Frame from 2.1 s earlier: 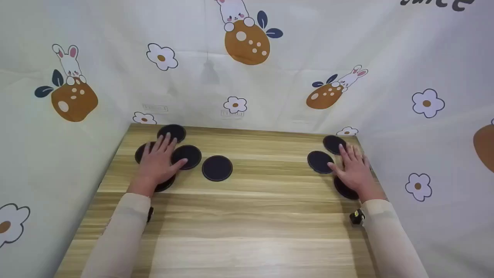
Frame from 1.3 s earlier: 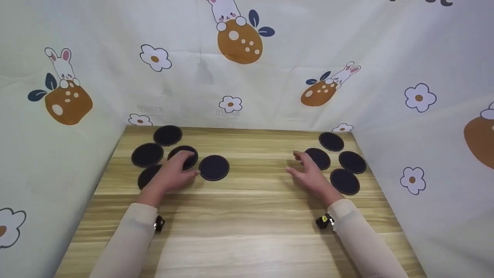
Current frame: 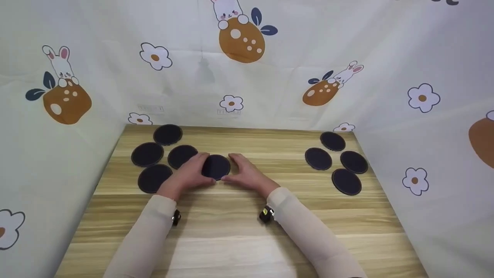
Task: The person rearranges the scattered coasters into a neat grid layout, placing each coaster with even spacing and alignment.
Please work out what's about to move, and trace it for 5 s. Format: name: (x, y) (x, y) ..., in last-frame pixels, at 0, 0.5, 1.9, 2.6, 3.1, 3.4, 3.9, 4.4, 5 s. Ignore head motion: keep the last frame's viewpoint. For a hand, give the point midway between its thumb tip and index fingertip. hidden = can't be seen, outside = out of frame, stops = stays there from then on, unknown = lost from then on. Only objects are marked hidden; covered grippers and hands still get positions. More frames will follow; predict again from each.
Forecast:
round black coaster: (215, 167) (216, 167) (220, 162) (227, 144) (229, 136) (230, 132) (230, 130) (229, 134) (229, 140)
left hand: (209, 169) (209, 169) (213, 165) (222, 147) (223, 139) (224, 135) (224, 134) (222, 139) (226, 144)
right hand: (223, 168) (219, 168) (220, 165) (229, 147) (231, 139) (232, 135) (232, 134) (230, 137) (229, 143)

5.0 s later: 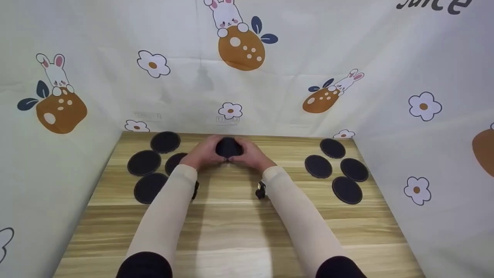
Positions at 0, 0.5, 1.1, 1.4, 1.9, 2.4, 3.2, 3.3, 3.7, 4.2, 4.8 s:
left hand: (224, 151) (224, 154) (223, 154) (223, 154) (230, 167) (235, 187) (222, 180) (214, 176) (184, 165) (170, 164) (173, 166)
right hand: (228, 151) (228, 153) (228, 152) (229, 153) (243, 170) (252, 184) (246, 183) (242, 182) (222, 172) (199, 172) (189, 166)

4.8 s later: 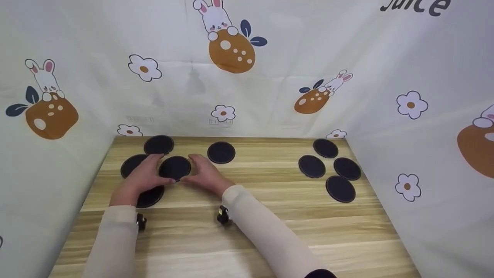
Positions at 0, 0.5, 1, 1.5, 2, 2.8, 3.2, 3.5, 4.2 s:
round black coaster: (174, 168) (175, 168) (175, 168) (176, 168) (178, 166) (194, 159) (205, 155) (213, 153) (227, 148)
left hand: (167, 169) (170, 172) (170, 174) (171, 174) (171, 171) (185, 163) (197, 159) (205, 158) (222, 151)
right hand: (182, 169) (180, 170) (177, 173) (178, 172) (179, 171) (194, 163) (207, 158) (214, 156) (229, 152)

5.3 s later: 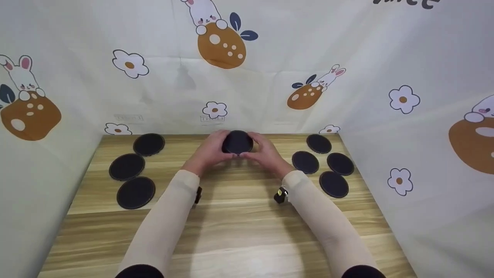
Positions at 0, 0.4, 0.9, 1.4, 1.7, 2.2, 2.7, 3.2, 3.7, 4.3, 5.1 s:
left hand: (231, 146) (235, 144) (236, 144) (234, 148) (234, 149) (235, 150) (235, 150) (235, 151) (235, 152) (238, 152) (254, 167)
right hand: (240, 146) (244, 144) (245, 144) (242, 147) (242, 148) (242, 150) (242, 150) (242, 151) (242, 152) (244, 151) (271, 166)

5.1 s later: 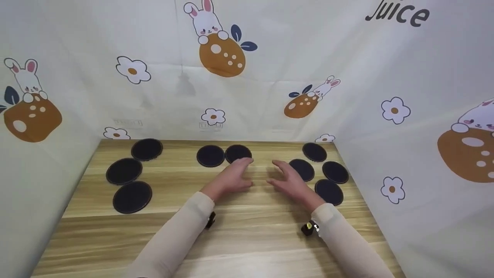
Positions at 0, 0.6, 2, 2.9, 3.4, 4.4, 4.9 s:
round black coaster: (329, 192) (329, 192) (329, 192) (330, 192) (331, 192) (329, 191) (318, 185)
left hand: (250, 174) (260, 188) (314, 198) (319, 196) (323, 195) (322, 196) (310, 187)
right hand: (267, 172) (280, 184) (333, 192) (332, 198) (330, 196) (328, 196) (319, 189)

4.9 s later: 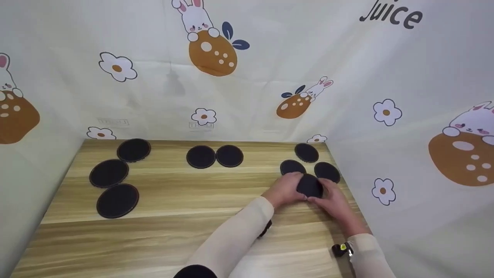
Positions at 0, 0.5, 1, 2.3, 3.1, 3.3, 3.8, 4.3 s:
round black coaster: (310, 186) (295, 175) (280, 165) (261, 149) (258, 151) stops
left hand: (302, 188) (287, 177) (272, 168) (252, 151) (250, 154) (249, 155) stops
right hand: (311, 191) (296, 179) (281, 169) (262, 153) (259, 155) stops

